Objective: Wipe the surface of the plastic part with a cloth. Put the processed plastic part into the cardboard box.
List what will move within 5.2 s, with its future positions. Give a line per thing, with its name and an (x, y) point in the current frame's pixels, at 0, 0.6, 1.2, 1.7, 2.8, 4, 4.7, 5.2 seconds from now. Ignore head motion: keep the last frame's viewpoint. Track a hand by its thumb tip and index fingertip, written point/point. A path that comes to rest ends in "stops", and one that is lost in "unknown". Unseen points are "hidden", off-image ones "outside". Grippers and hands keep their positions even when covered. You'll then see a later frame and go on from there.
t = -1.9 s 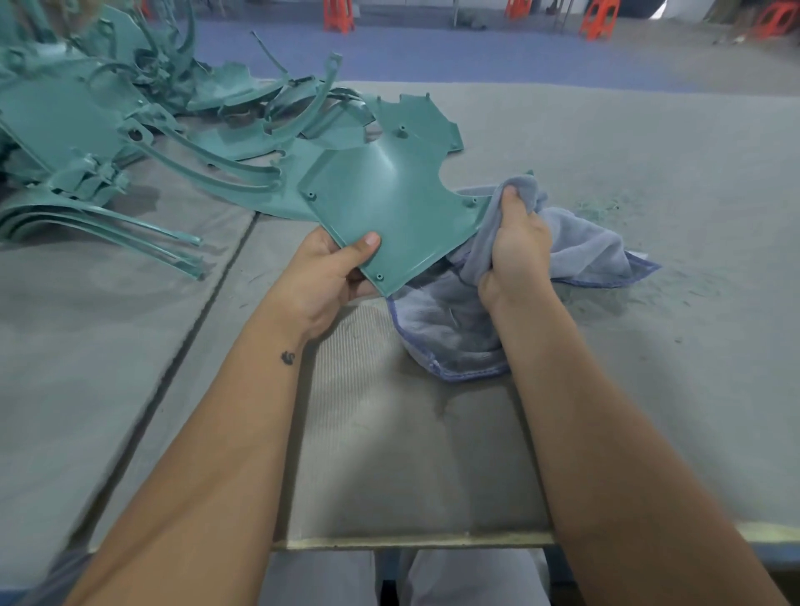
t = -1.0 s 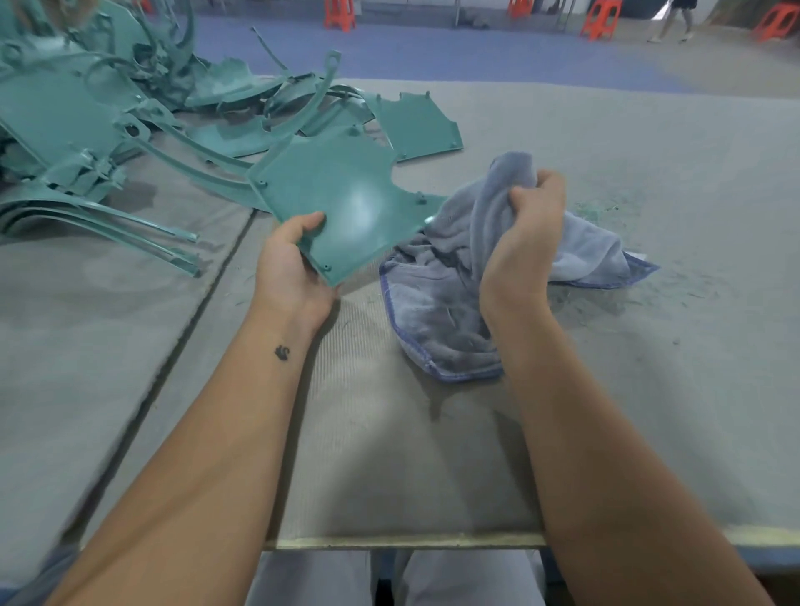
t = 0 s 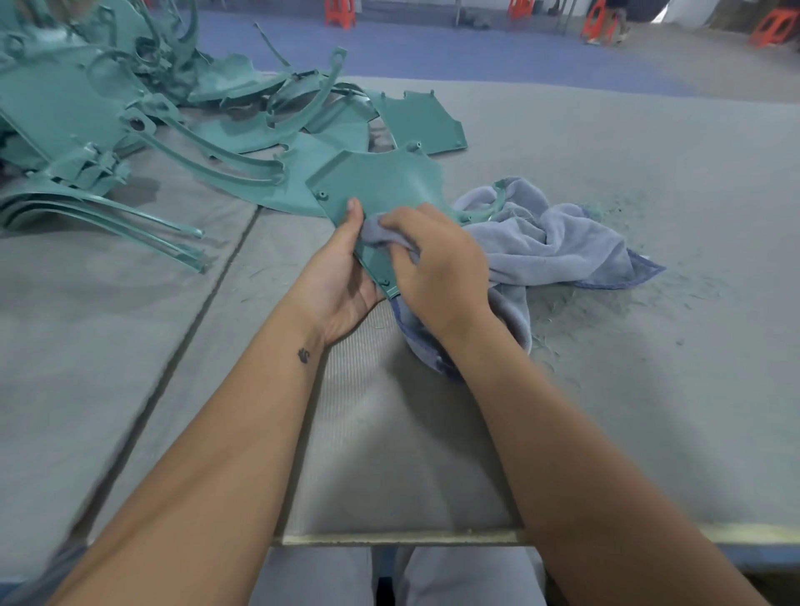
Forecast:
green plastic panel with curved arm: (381, 190) (351, 207) (395, 207) (408, 221) (382, 213) (743, 235) outside hidden
blue-grey cloth: (519, 252) (526, 243) (542, 253) (513, 283) (501, 275) stops
left hand: (355, 204)/(402, 220) (373, 220)/(385, 215) (410, 230)/(416, 215) (423, 274)/(437, 236) (361, 200)/(379, 193) (669, 226)/(709, 202) outside outside
right hand: (394, 233)/(382, 227) (425, 213)/(436, 229) (488, 188)/(473, 198) (555, 187)/(518, 205) (565, 195)/(526, 212) outside outside outside

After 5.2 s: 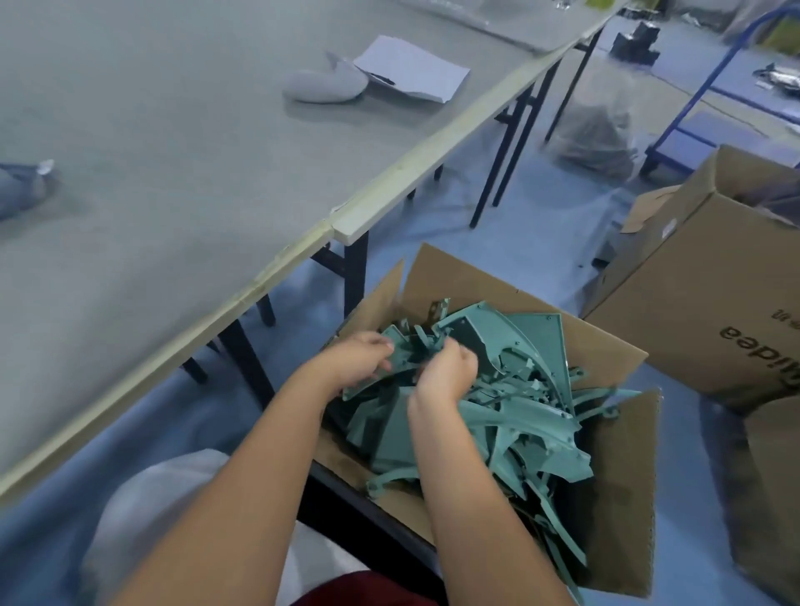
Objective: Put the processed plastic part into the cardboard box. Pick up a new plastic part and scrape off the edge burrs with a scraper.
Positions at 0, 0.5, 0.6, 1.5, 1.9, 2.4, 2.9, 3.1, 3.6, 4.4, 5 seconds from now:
blue-grey cloth: (19, 187) (19, 187) (19, 187) outside outside outside outside stops
left hand: (392, 341)/(398, 345) outside/(2, 161) outside outside outside outside outside outside outside outside unknown
right hand: (447, 346)/(444, 347) outside outside outside outside outside outside outside outside outside outside

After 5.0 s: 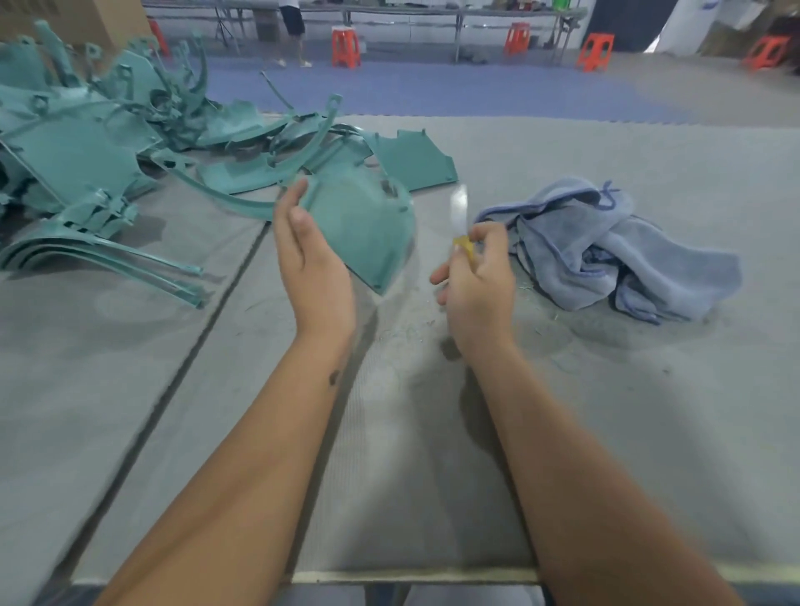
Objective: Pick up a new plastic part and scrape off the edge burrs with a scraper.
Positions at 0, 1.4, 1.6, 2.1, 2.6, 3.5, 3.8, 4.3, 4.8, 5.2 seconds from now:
yellow-handled scraper knife: (462, 235) (443, 259) (410, 273) (401, 261) (372, 292) (381, 289) (433, 254) (392, 280) (454, 258) (452, 256)
green plastic panel with curved arm: (362, 225) (381, 234) (387, 227) (386, 219) (391, 217) (391, 213) (385, 216) (394, 220) (378, 229) (380, 228)
left hand: (296, 210)/(305, 181) (369, 268)/(372, 253) (360, 262)/(368, 249) (370, 263)/(375, 252) (363, 256)/(378, 253) (370, 264)/(378, 259) (365, 260)/(377, 256) (371, 264)/(379, 259) (359, 252)/(364, 248) (358, 254)/(366, 249)
right hand: (461, 246)/(459, 240) (432, 257)/(435, 274) (408, 270)/(405, 298) (404, 267)/(407, 281) (385, 288)/(388, 320) (394, 281)/(397, 314) (437, 252)/(435, 283) (402, 272)/(406, 307) (477, 232)/(429, 253) (453, 250)/(447, 263)

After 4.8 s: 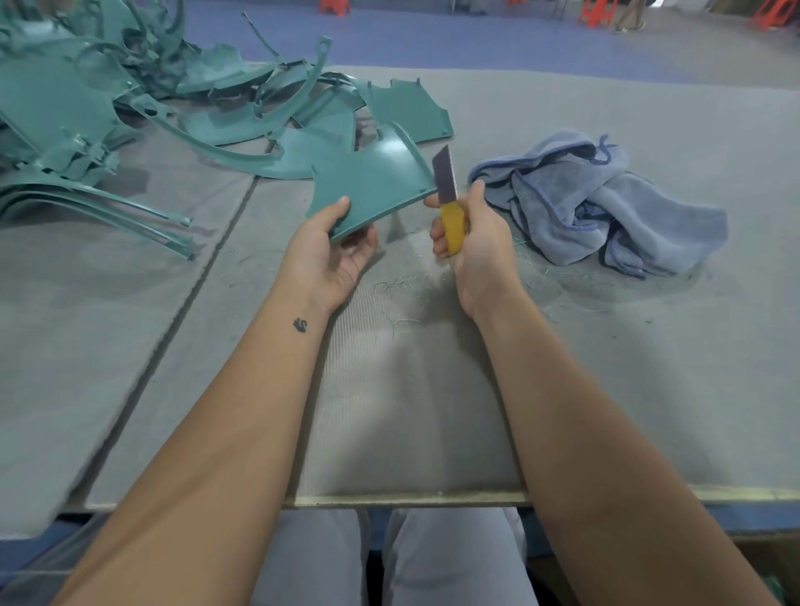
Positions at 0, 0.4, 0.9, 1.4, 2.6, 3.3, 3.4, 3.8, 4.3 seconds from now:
yellow-handled scraper knife: (450, 206) (448, 204) (413, 215) (398, 225) (461, 176) (431, 194) (442, 181) (449, 169) (451, 172)
green plastic panel with curved arm: (372, 180) (374, 179) (374, 181) (375, 178) (398, 176) (394, 173) (393, 172) (401, 173) (402, 173)
left hand: (354, 204)/(358, 200) (352, 206)/(361, 202) (355, 208)/(363, 201) (352, 206)/(362, 199) (404, 223)/(381, 187) (394, 219)/(379, 190) (394, 216)/(379, 187) (396, 216)/(390, 189) (394, 217)/(388, 187)
right hand: (472, 184)/(425, 205) (448, 203)/(442, 215) (418, 222)/(413, 234) (407, 230)/(407, 245) (460, 185)/(448, 191) (434, 199)/(423, 206) (440, 191)/(430, 200) (450, 179)/(437, 178) (449, 181)/(436, 183)

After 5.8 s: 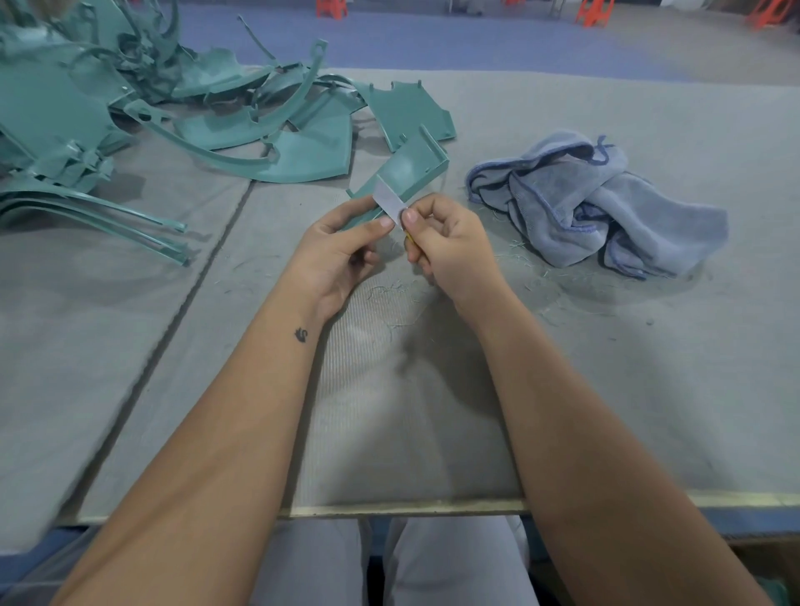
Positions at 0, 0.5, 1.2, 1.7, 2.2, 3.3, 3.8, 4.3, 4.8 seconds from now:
yellow-handled scraper knife: (396, 210) (432, 186) (418, 189) (391, 209) (401, 202) (409, 207) (385, 230) (444, 190) (481, 196)
green plastic panel with curved arm: (402, 171) (397, 173) (402, 174) (406, 171) (406, 166) (409, 169) (403, 169) (398, 173) (393, 189)
left hand: (391, 224)/(383, 198) (392, 221)/(385, 196) (393, 229)/(389, 200) (389, 227)/(390, 201) (394, 224)/(389, 197) (368, 226)/(354, 204) (371, 222)/(387, 216) (360, 226)/(376, 223) (364, 226)/(365, 209)
right hand: (406, 212)/(406, 228) (445, 195)/(439, 211) (426, 202)/(422, 219) (405, 214)/(404, 231) (415, 206)/(411, 220) (412, 207)/(408, 229) (389, 231)/(387, 249) (442, 203)/(437, 224) (463, 200)/(463, 204)

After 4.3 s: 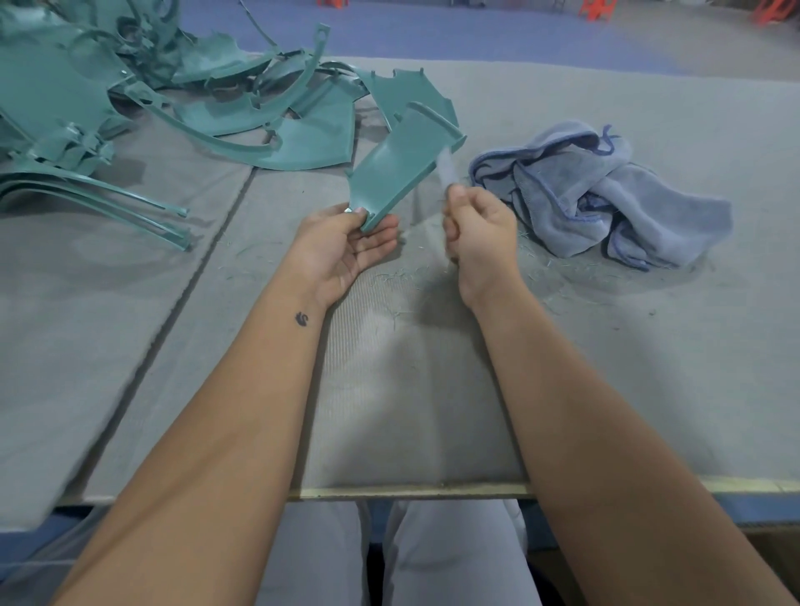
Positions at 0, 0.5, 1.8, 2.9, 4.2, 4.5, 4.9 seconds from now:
yellow-handled scraper knife: (449, 177) (486, 184) (407, 207) (413, 205) (465, 168) (464, 175) (443, 195)
green plastic panel with curved arm: (402, 160) (398, 176) (385, 145) (373, 160) (284, 142) (333, 158) (381, 168)
left hand: (364, 213)/(380, 210) (368, 213)/(369, 197) (374, 210)/(366, 169) (369, 210)/(366, 174) (286, 183)/(274, 167) (308, 193)/(291, 173) (343, 160)/(353, 164)
right hand: (447, 190)/(442, 212) (468, 188)/(468, 192) (416, 207)/(423, 237) (411, 207)/(413, 222) (468, 178)/(465, 197) (461, 195)/(460, 193) (420, 203)/(436, 205)

